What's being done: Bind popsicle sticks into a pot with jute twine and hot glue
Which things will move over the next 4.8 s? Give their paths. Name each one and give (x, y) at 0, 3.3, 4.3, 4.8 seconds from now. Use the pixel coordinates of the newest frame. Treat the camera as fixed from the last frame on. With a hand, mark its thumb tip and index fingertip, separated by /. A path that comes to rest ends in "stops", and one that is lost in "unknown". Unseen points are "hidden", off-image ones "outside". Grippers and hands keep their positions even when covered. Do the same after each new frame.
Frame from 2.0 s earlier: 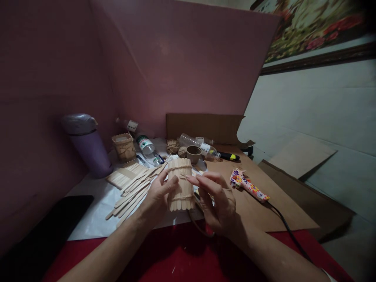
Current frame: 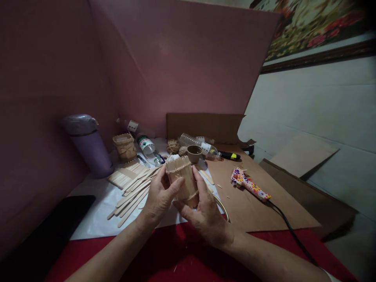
popsicle stick pot bound with twine: (183, 183) (175, 176) (173, 173) (168, 177)
left hand: (185, 177)/(180, 163) (169, 175)/(176, 167) (180, 181)/(171, 164) (173, 174)/(166, 168)

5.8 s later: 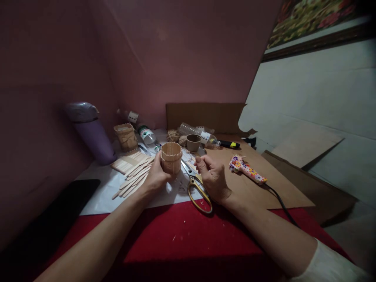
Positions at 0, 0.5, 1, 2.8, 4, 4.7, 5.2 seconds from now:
popsicle stick pot bound with twine: (172, 158) (172, 158) (171, 159) (174, 163) stops
thin wooden stick strip: hidden hidden hidden hidden hidden (194, 141) (203, 137)
left hand: (179, 174)/(171, 153) (179, 173)/(171, 153) (178, 166)/(168, 154) (176, 165)/(164, 154) stops
right hand: (197, 158)/(196, 168) (195, 159)/(195, 170) (195, 159)/(194, 170) (201, 165)/(200, 168) (184, 157)/(186, 157) (191, 147)/(191, 149) (201, 137)/(203, 140)

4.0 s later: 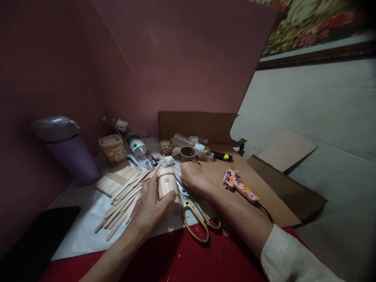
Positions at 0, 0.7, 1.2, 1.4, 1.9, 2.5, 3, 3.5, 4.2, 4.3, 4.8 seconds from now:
thin wooden stick strip: hidden (190, 159) (199, 156) (196, 160) (184, 173) (174, 190) (165, 194) (160, 191) (163, 198) stops
left hand: (170, 189)/(158, 172) (171, 188)/(159, 172) (171, 188)/(158, 173) (172, 188)/(158, 173) (173, 189)/(161, 172) (169, 187)/(170, 187) (159, 179)/(160, 185) (149, 174)/(156, 185) (156, 179)/(161, 188) (156, 180)/(162, 192) (158, 180)/(164, 186)
right hand: (178, 174)/(181, 173) (186, 166)/(187, 167) (197, 156)/(199, 159) (194, 160)/(196, 164) (183, 175)/(186, 178) (177, 196)/(178, 201) (172, 205)/(173, 212) (173, 207)/(176, 215) (176, 210)/(176, 218) (175, 212)/(175, 219) (173, 211)/(172, 220)

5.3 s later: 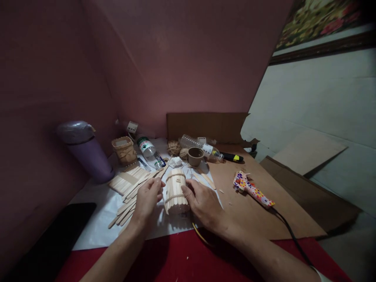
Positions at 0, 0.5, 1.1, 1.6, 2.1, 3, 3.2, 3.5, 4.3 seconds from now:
left hand: (165, 177)/(164, 185) (162, 174)/(165, 179) (159, 173)/(164, 175) (160, 173)/(164, 175) (159, 173)/(164, 175) (162, 174)/(163, 179) (162, 174)/(163, 179) (162, 176)/(163, 180) (157, 175)/(159, 180)
right hand: (183, 185)/(183, 186) (182, 189)/(181, 180) (184, 189)/(182, 179) (183, 189)/(181, 179) (184, 189)/(180, 177) (184, 188)/(179, 174) (184, 187)/(179, 174) (184, 186)/(179, 175) (182, 187)/(175, 183)

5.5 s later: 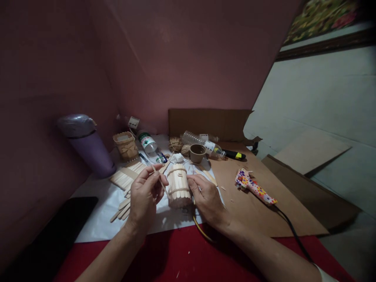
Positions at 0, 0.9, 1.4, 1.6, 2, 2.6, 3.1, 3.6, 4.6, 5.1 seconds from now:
popsicle stick pot bound with twine: (179, 186) (159, 192) stops
gold-handled scissors: (196, 217) (196, 217) (196, 217) (196, 217) (200, 203) (213, 214) (199, 228) (195, 230) (200, 232) (200, 229)
thin wooden stick strip: (160, 179) (162, 193) (166, 189) (167, 187) (170, 184) (173, 194) (174, 203) (173, 212) (182, 218) (184, 217)
left hand: (162, 171)/(162, 166) (160, 170)/(165, 172) (195, 213)/(206, 211) (184, 200)/(191, 189) (170, 178)/(173, 170) (173, 177)/(179, 181) (177, 183)/(180, 200) (179, 184)/(178, 205) (181, 192)/(181, 217) (186, 193)/(185, 216)
right hand: (190, 179)/(182, 179) (192, 176)/(187, 175) (193, 173)/(193, 184) (204, 184)/(207, 192) (213, 217)/(205, 205) (215, 228)/(208, 211) (213, 259)/(194, 225) (208, 271)/(190, 224) (184, 252)/(193, 228) (184, 255)/(196, 229)

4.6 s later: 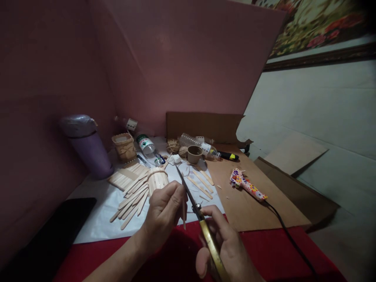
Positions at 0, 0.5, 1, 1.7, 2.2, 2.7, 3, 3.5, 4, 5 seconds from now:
gold-handled scissors: (202, 221) (201, 220) (204, 216) (203, 211) (204, 210) (208, 203) (200, 201) (201, 196) stops
thin wooden stick strip: (184, 211) (186, 210) (187, 210) (188, 212) (188, 210) (181, 198) hidden hidden hidden hidden
left hand: (183, 187)/(183, 211) (187, 188)/(186, 210) (190, 190)/(188, 210) (191, 189)/(189, 207) (192, 188)/(190, 206) (179, 185)/(183, 202) (193, 197)/(195, 208) (203, 209)/(208, 210) (203, 216)/(207, 220) (195, 189)/(201, 181)
right hand: (187, 241)/(194, 222) (186, 247)/(196, 223) (182, 242)/(195, 220) (180, 235)/(191, 218) (178, 230)/(189, 217) (196, 215)/(197, 202) (201, 207)/(198, 201) (220, 188)/(217, 192) (222, 184)/(220, 187) (205, 204)/(209, 207)

